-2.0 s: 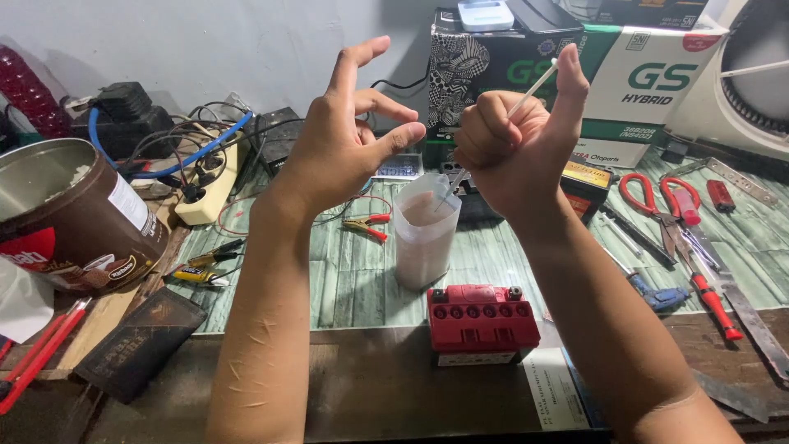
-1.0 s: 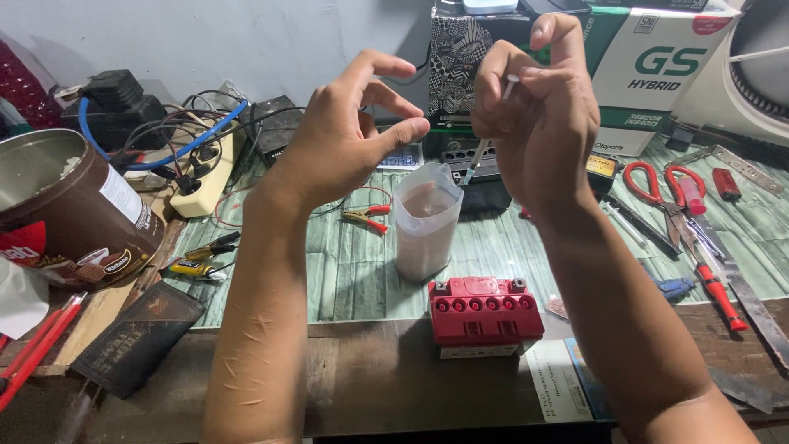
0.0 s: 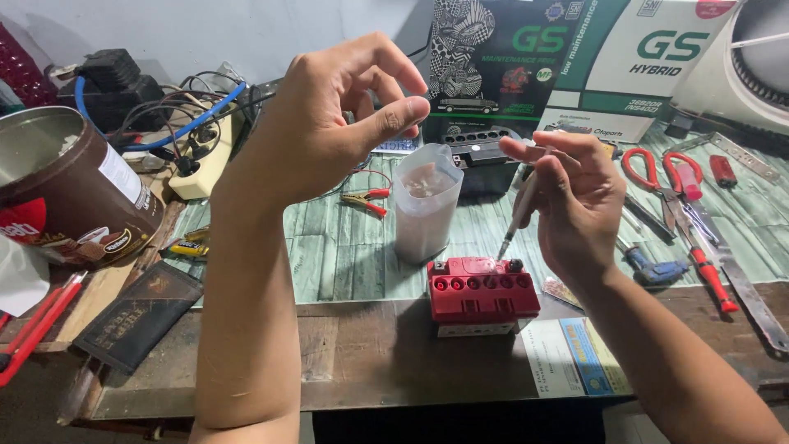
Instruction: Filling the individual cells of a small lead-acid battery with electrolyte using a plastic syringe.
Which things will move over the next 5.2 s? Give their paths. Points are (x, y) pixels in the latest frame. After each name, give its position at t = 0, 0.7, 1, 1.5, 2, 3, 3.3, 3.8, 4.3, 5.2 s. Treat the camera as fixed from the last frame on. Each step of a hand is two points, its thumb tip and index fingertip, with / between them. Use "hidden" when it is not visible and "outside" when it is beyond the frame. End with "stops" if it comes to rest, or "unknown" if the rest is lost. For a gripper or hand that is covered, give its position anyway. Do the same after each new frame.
clear plastic syringe with white plunger: (521, 203) (496, 232) (472, 259) (470, 254) (471, 253) (472, 248) (472, 249) (472, 247) (471, 244) (474, 239)
left hand: (430, 113)/(422, 101) (453, 132)/(437, 116) (459, 151)/(444, 130) (486, 240)/(480, 223) (489, 250)/(488, 216) (476, 226)/(492, 189) (479, 229)/(507, 193) (480, 224)/(509, 186) (481, 219)/(511, 179) (480, 222)/(504, 188)
right hand: (549, 163)/(538, 143) (506, 213)/(514, 189) (466, 258)/(495, 213) (471, 246)/(477, 233) (476, 243)/(470, 228) (474, 241)/(477, 235) (473, 240)/(472, 235) (474, 239)/(478, 240) (473, 238)/(477, 239) (534, 9)/(567, 5)

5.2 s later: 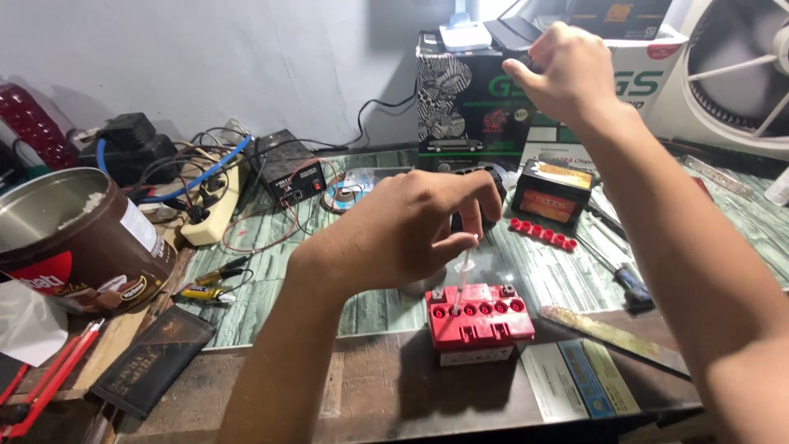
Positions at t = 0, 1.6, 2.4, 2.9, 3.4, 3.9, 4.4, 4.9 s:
clear plastic syringe with white plunger: (465, 268) (468, 276) (455, 269) (457, 266) (453, 277) (452, 277) (456, 272) (459, 266)
left hand: (470, 252)/(488, 221) (462, 255)/(475, 234) (459, 250)/(473, 220) (466, 251)/(474, 221) (461, 242)/(464, 232) (460, 245)/(458, 224) (467, 233)/(458, 223) (473, 222)/(467, 214)
right hand: (505, 65)/(534, 60) outside unknown

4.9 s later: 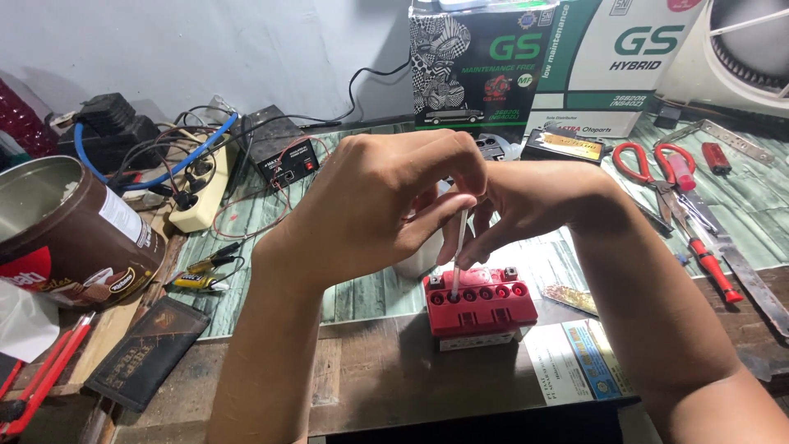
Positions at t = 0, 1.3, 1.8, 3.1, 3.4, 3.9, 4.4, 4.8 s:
clear plastic syringe with white plunger: (460, 248) (480, 143) (464, 147) (432, 144) (433, 143) (426, 125) (407, 104) (410, 107)
left hand: (475, 199)/(468, 192) (480, 105)/(515, 59) (441, 112)/(503, 72) (418, 124)/(449, 43) (430, 135)/(448, 45) (417, 105)/(426, 38) (377, 85)/(383, 54) (370, 89)/(395, 66)
right hand: (463, 268)/(439, 255) (454, 175)/(487, 167) (440, 171)/(475, 167) (437, 141)/(459, 66) (437, 137)/(457, 72) (444, 121)/(455, 77) (420, 149)/(427, 135) (416, 157)/(425, 143)

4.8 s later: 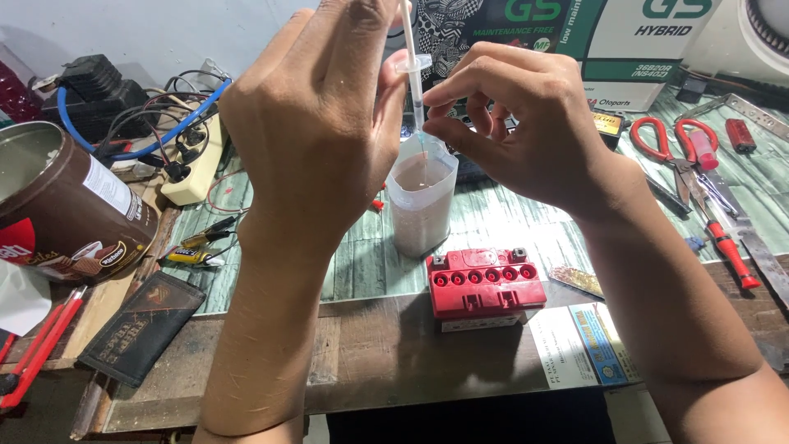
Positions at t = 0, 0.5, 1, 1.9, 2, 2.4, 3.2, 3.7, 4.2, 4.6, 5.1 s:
clear plastic syringe with white plunger: (414, 65) (422, 71) (418, 68) (421, 86) (424, 93) (455, 108) (471, 221) (494, 251) (503, 240) (495, 243) (495, 239)
left hand: (368, 41)/(397, 11) (395, 36)/outside (387, 32)/outside (409, 50)/(421, 19) (411, 51)/(422, 25) (425, 98)/(456, 39) (453, 103)/(437, 107) (499, 246)/(447, 230) (510, 270)/(454, 246) (504, 259)/(485, 252) (487, 257)/(478, 254)
right hand: (420, 125)/(431, 110) (420, 123)/(432, 117) (419, 119)/(432, 115) (417, 123)/(435, 122) (413, 130)/(438, 126) (445, 141)/(493, 140) (474, 239)/(477, 234) (501, 253)/(480, 220) (508, 241)/(508, 230) (497, 241)/(519, 237) (492, 241)/(491, 240)

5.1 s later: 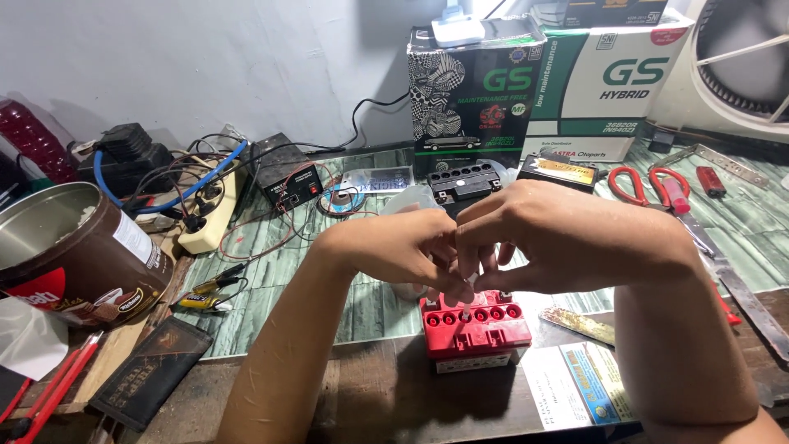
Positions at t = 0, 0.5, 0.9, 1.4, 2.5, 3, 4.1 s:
left hand: (466, 300)/(459, 297) (475, 305)/(472, 305) (473, 299)/(479, 299) (472, 300)/(473, 281) (475, 294)/(470, 272) (476, 291)/(459, 267) (475, 293)/(454, 281)
right hand: (467, 285)/(467, 284) (478, 288)/(486, 284) (472, 286)/(484, 282) (465, 274)/(471, 266) (469, 265)/(479, 252) (470, 261)/(481, 246) (469, 252)/(490, 236)

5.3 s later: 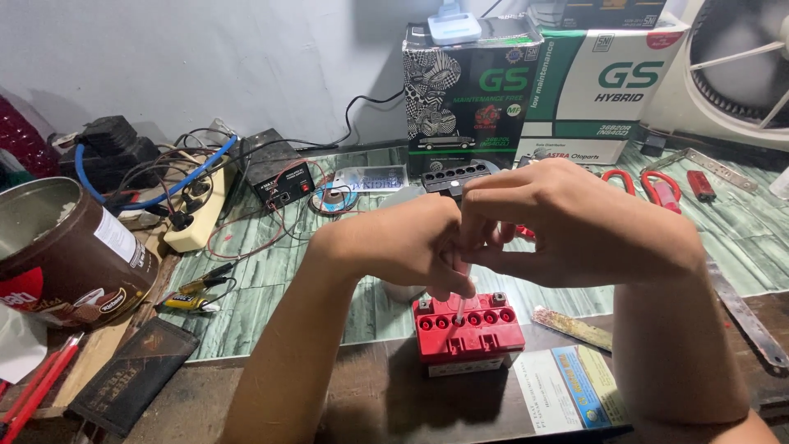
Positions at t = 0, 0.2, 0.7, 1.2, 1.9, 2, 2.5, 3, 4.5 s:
clear plastic syringe with white plunger: (464, 277) (462, 272) (463, 270) (463, 269) (432, 171) (410, 151) (424, 146) (429, 149) (423, 155)
left hand: (469, 293)/(453, 273) (468, 292)/(447, 279) (468, 290)/(444, 280) (467, 290)/(445, 284) (453, 191)/(430, 192) (436, 161)/(411, 168) (435, 157)/(417, 87) (435, 156)/(457, 77) (432, 150)/(431, 141)
right hand: (461, 248)/(480, 242) (457, 243)/(476, 232) (457, 245)/(470, 241) (459, 233)/(483, 226) (501, 154)/(548, 72) (475, 171)/(512, 86) (414, 181)/(443, 185) (413, 185)/(434, 189) (412, 185)/(432, 185)

